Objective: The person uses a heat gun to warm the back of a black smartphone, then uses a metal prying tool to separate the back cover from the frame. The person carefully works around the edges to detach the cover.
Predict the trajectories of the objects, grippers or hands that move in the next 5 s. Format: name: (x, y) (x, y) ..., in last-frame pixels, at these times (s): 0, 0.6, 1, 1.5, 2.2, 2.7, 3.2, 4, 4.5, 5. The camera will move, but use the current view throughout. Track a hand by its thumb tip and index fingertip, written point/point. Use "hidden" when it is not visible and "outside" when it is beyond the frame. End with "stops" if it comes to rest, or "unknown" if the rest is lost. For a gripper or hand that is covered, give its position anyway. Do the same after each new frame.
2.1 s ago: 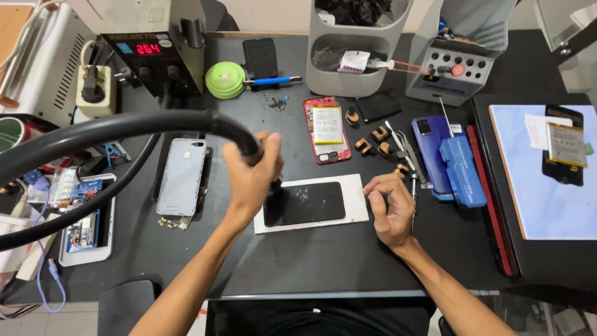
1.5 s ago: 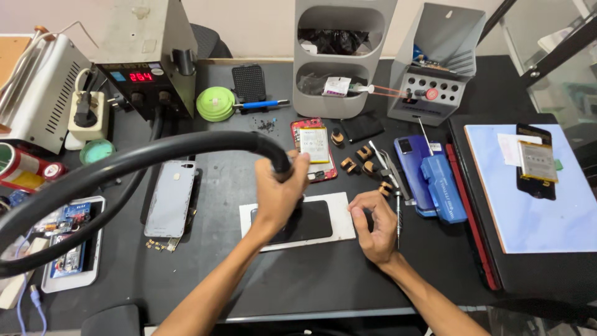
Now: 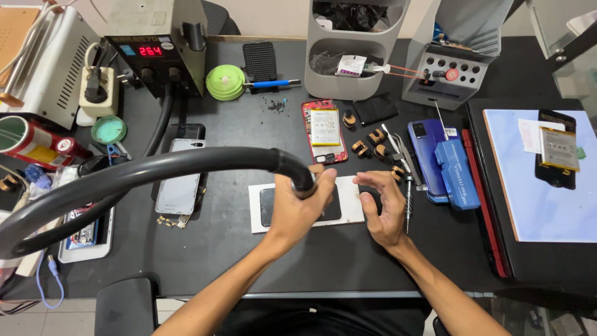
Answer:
black heat gun with hose: (304, 189) (234, 191) (264, 153) (281, 160) (239, 180) (247, 203) (296, 193) (296, 190) (244, 198) (238, 177)
left hand: (333, 173)/(317, 198) (251, 165)/(248, 194) (283, 125)/(276, 148) (306, 140)/(294, 169) (263, 162)/(249, 192) (275, 186)/(257, 216) (321, 179)/(309, 203) (323, 175)/(310, 199) (269, 177)/(259, 207) (261, 158)/(256, 187)
right hand: (363, 193)/(362, 177) (372, 193)/(366, 182) (369, 192)/(365, 181) (367, 193)/(361, 181) (370, 191)/(365, 181) (370, 193)/(364, 182) (375, 192)/(368, 181) (379, 195)/(376, 202) (368, 194)/(360, 194) (374, 191)/(366, 197)

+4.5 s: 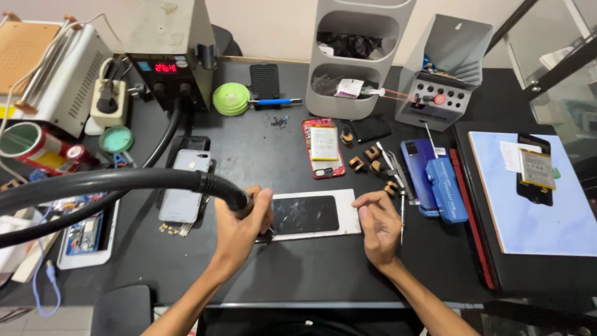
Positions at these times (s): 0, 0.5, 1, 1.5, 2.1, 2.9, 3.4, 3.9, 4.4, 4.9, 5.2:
black heat gun with hose: (244, 209) (239, 188) (262, 176) (310, 169) (243, 174) (328, 200) (264, 210) (274, 209) (248, 210) (253, 168) (326, 162)
left hand: (270, 189)/(259, 217) (263, 170)/(257, 198) (285, 162)/(277, 189) (334, 153)/(325, 180) (266, 155)/(258, 182) (354, 188)/(336, 211) (290, 197)/(286, 200) (300, 192)/(296, 211) (276, 193)/(267, 217) (274, 149)/(267, 173) (349, 148)/(336, 176)
right hand: (363, 208)/(355, 209) (368, 205)/(360, 212) (364, 211)/(366, 226) (365, 208)/(363, 219) (368, 207)/(366, 219) (374, 204)/(371, 215) (370, 207)/(368, 219) (375, 203)/(373, 216) stops

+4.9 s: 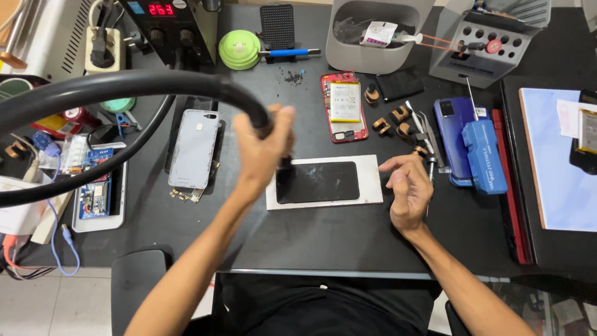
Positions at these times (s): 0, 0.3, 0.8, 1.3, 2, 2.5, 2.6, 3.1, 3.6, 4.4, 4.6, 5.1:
black heat gun with hose: (266, 131) (345, 124) (254, 153) (344, 175) (266, 171) (270, 131) (293, 129) (305, 136) (249, 165) (318, 163) (315, 146) (300, 37)
left hand: (289, 109)/(282, 136) (375, 108)/(358, 140) (274, 134)/(266, 162) (372, 162)/(358, 182) (292, 148)/(285, 177) (295, 108)/(286, 135) (317, 110)/(310, 138) (327, 122)/(319, 122) (273, 145)/(266, 176) (364, 169)/(345, 161) (356, 161)/(345, 148) (313, 215)/(309, 175)
right hand: (398, 172)/(393, 186) (402, 171)/(396, 186) (395, 175)/(389, 188) (399, 174)/(392, 186) (404, 173)/(393, 184) (406, 174)/(394, 185) (406, 174)/(394, 185) (404, 174)/(391, 185) (403, 174)/(390, 186) (384, 208)/(360, 229) (346, 206)/(325, 209) (317, 112)/(311, 109)

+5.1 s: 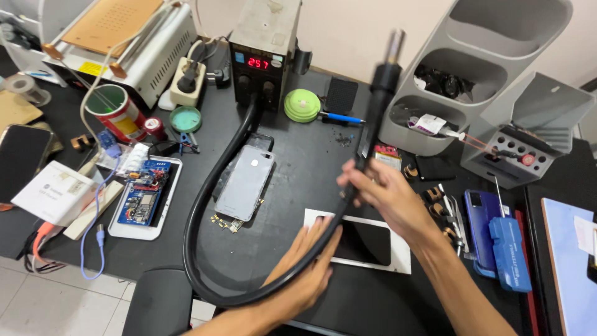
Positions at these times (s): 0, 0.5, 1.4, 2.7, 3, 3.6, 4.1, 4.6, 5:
black heat gun with hose: (375, 117) (300, 64) (300, 75) stops
black smartphone: (354, 241) (354, 241) (349, 241) (376, 222) (362, 202) (359, 212) (360, 213) (364, 220) (364, 224)
left hand: (329, 271)/(337, 231) (329, 304)/(344, 277) (311, 255)/(316, 240) (361, 205)/(320, 183) (355, 216)/(315, 172) (357, 228)/(334, 188) (354, 229)/(333, 192) (356, 238)/(337, 203) (358, 241)/(340, 205)
right hand: (357, 175)/(349, 171) (286, 111)/(282, 111) (347, 272)/(360, 220) (340, 238)/(371, 224) (360, 241)/(387, 223) (371, 236)/(372, 205) (367, 243)/(372, 212) (380, 242)/(377, 227) (383, 244)/(377, 233)

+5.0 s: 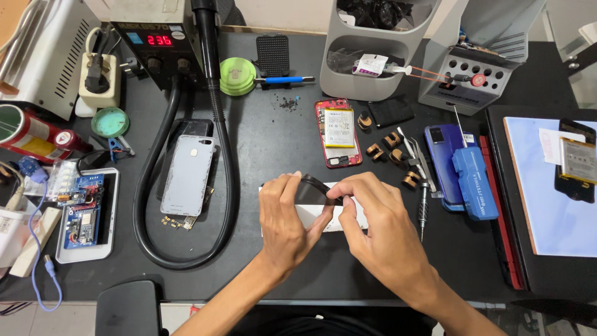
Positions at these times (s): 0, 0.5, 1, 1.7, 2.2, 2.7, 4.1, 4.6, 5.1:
black smartphone: (309, 191) (306, 189) (323, 194) (315, 191) (312, 208) (317, 208) (314, 208) (297, 211) (297, 213)
thin metal prying blade: hidden hidden hidden hidden hidden hidden (368, 190) (353, 173) (352, 174)
left hand: (328, 203)/(296, 174) (326, 202)/(303, 175) (335, 205)/(306, 169) (345, 192)/(293, 162) (340, 206)/(289, 184) (345, 208)/(294, 184) (340, 209)/(293, 186) (323, 221)/(313, 173) (324, 224)/(314, 177)
right hand: (345, 204)/(336, 194) (341, 197)/(333, 189) (421, 160)/(414, 150) (405, 167)/(408, 161) (405, 155)/(408, 151) (421, 142)/(418, 139) (373, 206)/(375, 193) (361, 187)/(355, 174) (361, 189)/(352, 173)

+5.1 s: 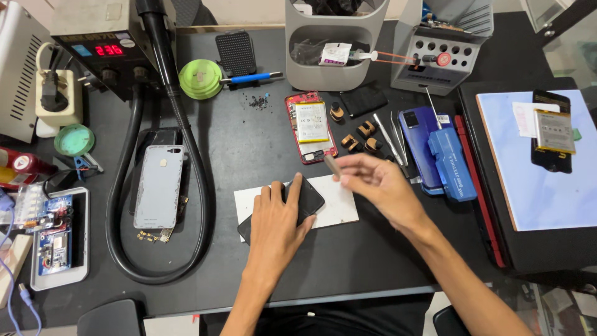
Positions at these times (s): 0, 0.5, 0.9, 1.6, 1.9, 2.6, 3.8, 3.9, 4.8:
black smartphone: (282, 211) (295, 202) (296, 202) (309, 202) (308, 202) (311, 209) (302, 192) stops
thin metal prying blade: (333, 166) (369, 152) (350, 167) (328, 196) (328, 197) (332, 207) (337, 188) (331, 188) (327, 188)
left hand: (311, 219)/(295, 173) (316, 211)/(280, 170) (318, 208)/(276, 178) (328, 208)/(291, 184) (328, 209)/(288, 184) (328, 216)/(293, 192) (322, 196)/(282, 173) (322, 196)/(282, 173) (324, 196)/(288, 172)
right hand: (343, 181)/(334, 165) (366, 161)/(355, 163) (357, 182)/(354, 160) (348, 209)/(345, 191) (348, 212)/(343, 194) (351, 215)/(343, 201) (354, 199)/(353, 189) (350, 202)/(346, 191) (346, 205)/(339, 191)

